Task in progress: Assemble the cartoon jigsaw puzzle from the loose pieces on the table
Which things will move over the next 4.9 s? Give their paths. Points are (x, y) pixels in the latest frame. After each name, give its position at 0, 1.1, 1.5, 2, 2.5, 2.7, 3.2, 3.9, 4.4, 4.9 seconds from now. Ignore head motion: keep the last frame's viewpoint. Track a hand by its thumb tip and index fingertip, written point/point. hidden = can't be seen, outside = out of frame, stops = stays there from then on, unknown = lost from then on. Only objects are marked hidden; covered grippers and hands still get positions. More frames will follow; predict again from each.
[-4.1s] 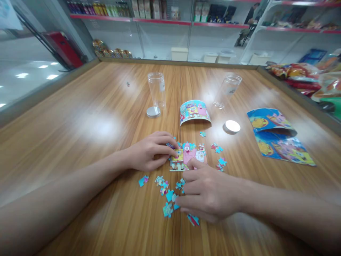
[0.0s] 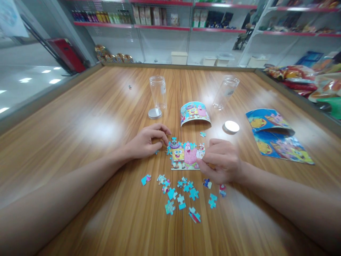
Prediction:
light blue patterned puzzle piece: (181, 202) (181, 202) (181, 202) (181, 202) (177, 185) (183, 158) (160, 129) (163, 137) (165, 139) (167, 137)
left hand: (163, 143)/(168, 148) (160, 144)/(168, 145) (161, 145)/(170, 146) (161, 145)/(170, 146) (161, 141)/(168, 142) (174, 157)/(180, 152) (162, 132)/(162, 130) (159, 135)/(162, 136) (164, 138)/(163, 138) (165, 141)/(164, 138)
right hand: (200, 162)/(217, 170) (185, 199)/(183, 195) (182, 207)/(189, 199) (184, 210)/(190, 199) (184, 185)/(188, 187) (189, 164)/(189, 166) (194, 157)/(192, 160) stops

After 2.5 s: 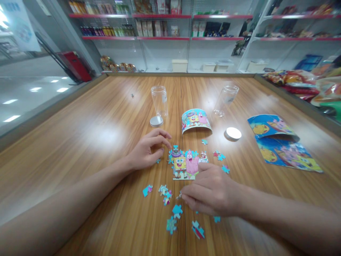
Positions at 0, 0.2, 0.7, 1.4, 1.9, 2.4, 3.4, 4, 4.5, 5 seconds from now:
light blue patterned puzzle piece: (179, 197) (185, 168) (161, 137) (164, 144) (167, 146) (168, 145) (164, 144) (161, 145) stops
turquoise edge puzzle piece: (177, 211) (177, 211) (177, 211) (177, 211) (177, 211) (177, 211) (177, 211) (179, 211) (189, 165) (170, 144)
left hand: (162, 149)/(170, 149) (175, 166)/(182, 161) (163, 139)/(163, 137) (161, 142)/(163, 143) (166, 145)/(164, 145) (166, 149)/(165, 145) (161, 142)/(167, 143) (160, 142)/(165, 140) (180, 174)/(190, 166) (166, 146)/(168, 146)
right hand: (186, 196)/(190, 197) (190, 173)/(191, 175) (196, 165)/(194, 168) (196, 167)/(195, 171) (195, 167)/(194, 171) (195, 167)/(195, 170) (189, 197)/(185, 193) (182, 214)/(190, 208) (193, 167)/(194, 169) (192, 168)/(193, 170)

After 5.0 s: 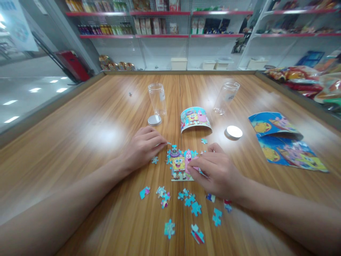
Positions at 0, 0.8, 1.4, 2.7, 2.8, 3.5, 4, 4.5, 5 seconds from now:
blue knobbed puzzle piece with pale markings: (155, 160) (155, 160) (155, 160) (155, 160) (155, 160) (155, 160) (159, 156) (166, 151) (166, 151)
left hand: (165, 146)/(166, 146) (167, 146)/(170, 142) (168, 146)/(168, 145) (158, 147)/(169, 152) (157, 147)/(169, 153) (151, 146)/(164, 146) (157, 158)/(159, 155) (165, 155)/(165, 150) (164, 154)/(166, 149)
right hand: (191, 168)/(192, 170) (192, 166)/(194, 169) (192, 167)/(195, 172) (191, 173)/(191, 175) (189, 176)/(189, 174) (188, 174)/(190, 169) stops

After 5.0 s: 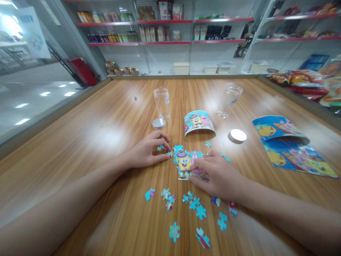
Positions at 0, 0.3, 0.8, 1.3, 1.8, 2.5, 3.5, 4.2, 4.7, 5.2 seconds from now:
light blue patterned puzzle piece: (160, 148) (160, 148) (160, 148) (160, 148) (160, 148) (163, 146) (168, 146) (170, 147) (171, 150) (173, 149)
blue knobbed puzzle piece with pale markings: (170, 154) (171, 154) (171, 154) (169, 156) (169, 156) (167, 160) stops
left hand: (168, 157)/(170, 152) (169, 157)/(170, 153) (169, 157)/(169, 153) (165, 157)/(171, 153) (167, 159)/(170, 155) (163, 148)/(167, 149) (166, 150)/(165, 146) (169, 145)/(170, 144) (166, 147)/(171, 147) (162, 150)/(174, 154)
right hand: (192, 176)/(195, 173) (193, 176)/(195, 172) (193, 176)/(195, 172) (192, 176)/(195, 172) (192, 176)/(195, 172) (193, 175)/(194, 175) (201, 162)/(204, 169) (198, 165)/(205, 173) (197, 166)/(205, 174) (196, 168)/(195, 168)

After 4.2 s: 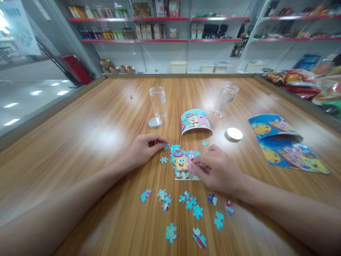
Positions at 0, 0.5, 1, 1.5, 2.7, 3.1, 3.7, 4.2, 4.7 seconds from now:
left hand: (166, 145)/(167, 143) (163, 147)/(168, 147) (159, 150)/(171, 153) (158, 150)/(171, 152) stops
right hand: (195, 164)/(202, 172) (194, 165)/(202, 173) (193, 167)/(192, 168) stops

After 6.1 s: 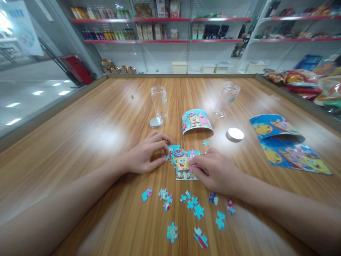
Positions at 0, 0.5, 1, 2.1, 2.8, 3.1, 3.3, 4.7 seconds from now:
left hand: (165, 160)/(167, 156) (167, 156)/(170, 150) (167, 155)/(167, 151) (166, 156)/(170, 148) (166, 156)/(169, 151) (167, 156)/(168, 152) (166, 155)/(169, 152) (168, 153)/(170, 154)

